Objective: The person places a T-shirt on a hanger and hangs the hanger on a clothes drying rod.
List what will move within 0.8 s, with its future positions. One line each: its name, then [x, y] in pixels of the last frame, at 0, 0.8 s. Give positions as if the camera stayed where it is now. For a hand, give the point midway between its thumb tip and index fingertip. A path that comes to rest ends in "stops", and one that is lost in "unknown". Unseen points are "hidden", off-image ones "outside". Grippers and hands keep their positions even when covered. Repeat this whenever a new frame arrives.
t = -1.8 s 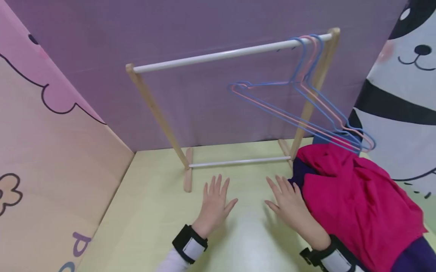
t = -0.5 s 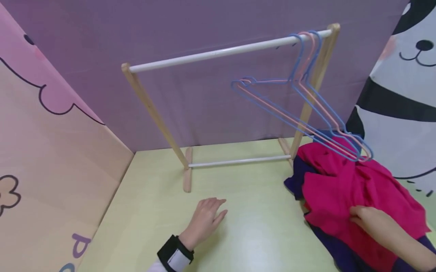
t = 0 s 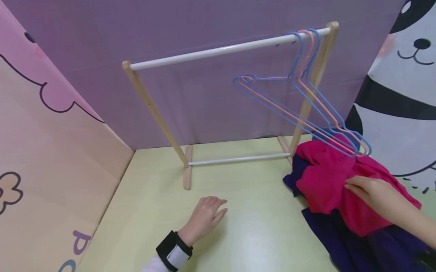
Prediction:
magenta T-shirt: [341, 181] [318, 184]
left hand: [229, 206] [238, 171]
right hand: [347, 190] [289, 148]

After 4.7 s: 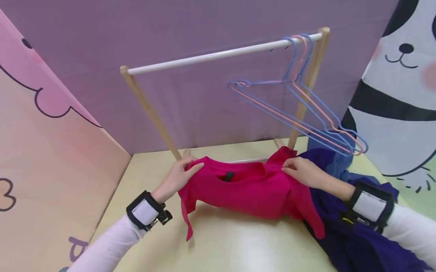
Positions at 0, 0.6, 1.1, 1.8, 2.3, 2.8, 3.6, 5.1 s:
magenta T-shirt: [252, 193] [260, 200] [252, 216] [253, 215] [254, 215] [253, 215] [251, 216] [253, 219]
blue wire hanger: [287, 103] [287, 103] [288, 103] [280, 103] [287, 140] [301, 170] [301, 173] [242, 183]
left hand: [205, 165] [211, 171] [214, 177] [214, 174] [211, 174] [209, 172] [211, 184] [225, 183]
right hand: [284, 170] [312, 112] [312, 111] [310, 111] [328, 146] [348, 171] [349, 173] [278, 188]

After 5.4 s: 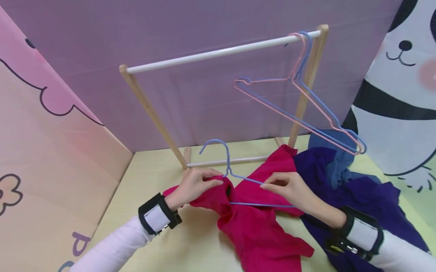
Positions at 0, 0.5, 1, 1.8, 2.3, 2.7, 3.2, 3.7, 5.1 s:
magenta T-shirt: [249, 218] [250, 216] [247, 198] [250, 206] [246, 199] [247, 198] [250, 200] [254, 202] [255, 205]
blue wire hanger: [230, 181] [229, 182] [233, 180] [220, 178] [210, 172] [210, 177] [213, 175] [216, 178] [231, 181]
left hand: [224, 180] [223, 177] [226, 171] [212, 170] [199, 172] [202, 179] [207, 177] [211, 179] [215, 185]
right hand: [264, 187] [253, 184] [229, 219] [262, 219] [289, 209] [293, 193] [281, 183] [285, 191] [277, 203]

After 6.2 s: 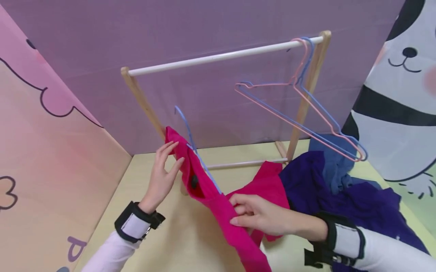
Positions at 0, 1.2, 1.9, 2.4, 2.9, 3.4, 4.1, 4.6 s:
magenta T-shirt: [228, 212] [185, 184] [181, 192] [188, 177] stops
blue wire hanger: [199, 159] [159, 105] [163, 113] stops
left hand: [183, 152] [151, 174] [144, 173] [142, 165] [163, 136] [251, 131] [277, 180] [269, 195]
right hand: [231, 220] [171, 157] [167, 164] [179, 168] [220, 176] [271, 182] [320, 216] [330, 226]

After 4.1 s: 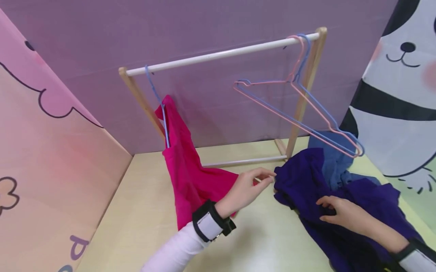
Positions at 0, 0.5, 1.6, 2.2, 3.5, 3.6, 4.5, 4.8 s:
navy T-shirt: [344, 223] [344, 212] [335, 213] [285, 201] [265, 196] [264, 196] [266, 199] [266, 203]
left hand: [275, 177] [268, 192] [257, 198] [247, 192] [256, 217] [256, 221] [251, 225] [243, 222]
right hand: [319, 212] [329, 222] [324, 178] [291, 155] [270, 168] [275, 178] [290, 226] [290, 222]

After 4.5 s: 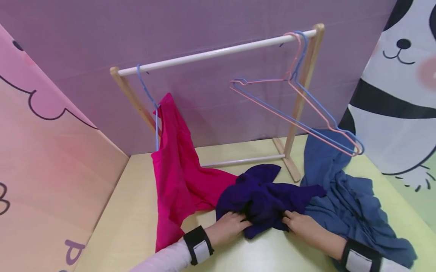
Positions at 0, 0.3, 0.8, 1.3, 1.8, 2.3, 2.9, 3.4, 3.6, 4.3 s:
navy T-shirt: [264, 200] [264, 204] [254, 198] [249, 198] [252, 207] [254, 211] [256, 212] [251, 211] [251, 211] [247, 213]
left hand: [249, 227] [241, 224] [233, 203] [224, 179] [228, 196] [227, 197] [226, 188] [225, 189] [226, 191] [222, 195]
right hand: [289, 227] [289, 223] [299, 196] [292, 183] [294, 192] [296, 201] [308, 152] [323, 123] [320, 119] [311, 112]

